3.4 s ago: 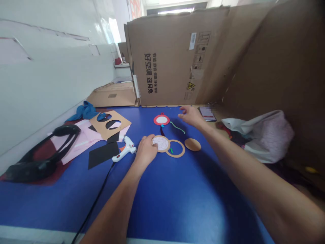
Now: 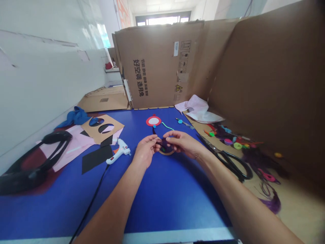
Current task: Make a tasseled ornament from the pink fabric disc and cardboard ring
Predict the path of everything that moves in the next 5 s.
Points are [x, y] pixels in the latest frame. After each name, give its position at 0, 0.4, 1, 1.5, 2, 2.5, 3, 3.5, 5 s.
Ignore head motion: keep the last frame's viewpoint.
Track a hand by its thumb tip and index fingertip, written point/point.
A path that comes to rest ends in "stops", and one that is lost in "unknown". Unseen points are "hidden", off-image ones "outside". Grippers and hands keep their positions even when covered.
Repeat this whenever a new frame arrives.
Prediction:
dark purple tassel with loop: [166, 144] [170, 146] [165, 148] [170, 150] [170, 150] [170, 150] [169, 149] [169, 147] [164, 144]
left hand: [158, 140]/[157, 136] [148, 133]/[148, 127] [161, 134]/[163, 129] [144, 133]/[143, 130] [142, 133]/[142, 130] [143, 133]/[143, 130] [144, 134]/[144, 131] [152, 135]/[153, 132] [164, 141]/[164, 145]
right hand: [165, 140]/[165, 138] [171, 141]/[171, 144] [161, 141]/[163, 144] [203, 116]/[202, 118] [178, 145]/[181, 149] [171, 160]/[177, 161] [173, 157]/[174, 159] [172, 153]/[174, 156] [167, 141]/[166, 138]

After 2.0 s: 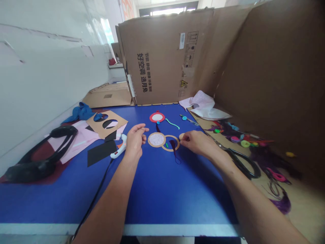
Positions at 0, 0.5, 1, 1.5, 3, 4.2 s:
dark purple tassel with loop: [174, 147] [174, 147] [172, 145] [172, 143] [167, 140] [174, 161]
left hand: [145, 129]/[145, 125] [146, 129]/[146, 126] [147, 130]/[147, 126] [155, 131]/[156, 127] [167, 137]/[167, 141] [178, 143]/[181, 149]
right hand: [182, 142]/[184, 146] [173, 156]/[180, 157] [176, 153]/[177, 155] [175, 149]/[177, 152] [170, 136]/[169, 134] [175, 141]/[174, 137]

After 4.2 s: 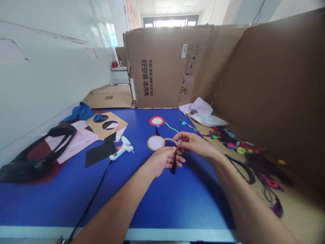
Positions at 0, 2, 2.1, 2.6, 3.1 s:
dark purple tassel with loop: [174, 165] [168, 160] [167, 160] [165, 158] [164, 157]
dark tassel with pink bead: hidden hidden [250, 133] [214, 129] [200, 129]
left hand: [178, 147]/[181, 154] [176, 150]/[177, 153] [176, 150]/[176, 152] [173, 146]/[173, 148] [173, 145]/[172, 148]

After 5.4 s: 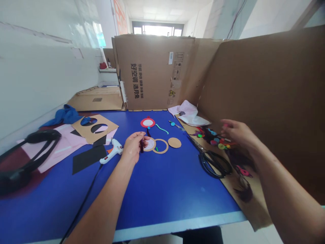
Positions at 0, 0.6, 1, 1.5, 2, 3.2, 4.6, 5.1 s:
dark purple tassel with loop: [142, 146] [144, 148] [144, 148] [146, 151] [147, 151] [149, 151] [147, 155] [146, 156]
pink bead: hidden [178, 125] [167, 131] [163, 135] [159, 139] [159, 138] [158, 141] [158, 142]
left hand: [145, 133]/[144, 134] [149, 135]/[148, 136] [150, 134]/[149, 137] [153, 139]/[152, 140] [153, 139]/[153, 140] [150, 138]/[152, 139] [155, 146]/[154, 140] [153, 145]/[150, 137]

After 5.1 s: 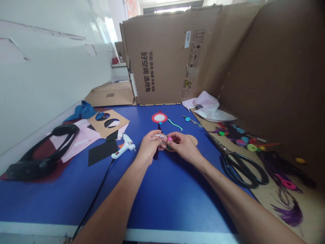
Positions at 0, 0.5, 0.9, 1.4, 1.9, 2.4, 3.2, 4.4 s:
dark purple tassel with loop: [156, 153] [156, 154] [157, 152] [157, 152] [157, 158] [155, 158] [160, 164] [154, 162]
pink bead: [170, 139] [170, 138] [171, 135] [171, 134] [171, 133] [181, 131] [177, 130] [169, 139]
left hand: [164, 142]/[162, 133] [164, 142]/[163, 133] [165, 138]/[164, 135] [164, 136]/[163, 136] [168, 142]/[169, 144] [157, 136]/[158, 136] [172, 135]/[179, 127] [144, 128]/[142, 126]
right hand: [165, 141]/[166, 140] [166, 140]/[165, 137] [169, 137]/[166, 135] [172, 134]/[168, 134] [171, 135]/[170, 135] [181, 132]/[179, 133] [178, 129]/[175, 134] [170, 139]/[167, 139]

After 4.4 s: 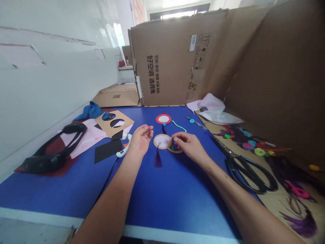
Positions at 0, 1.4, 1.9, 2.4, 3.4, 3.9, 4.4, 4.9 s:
left hand: [149, 128]/[146, 126] [169, 151]/[164, 153] [163, 144]/[164, 148] [164, 142]/[165, 145] [165, 133]/[166, 132] [166, 133]/[165, 132] [165, 133]/[160, 131] [164, 133]/[159, 132]
right hand: [174, 139]/[171, 139] [174, 135]/[169, 131] [168, 117]/[171, 116] unknown

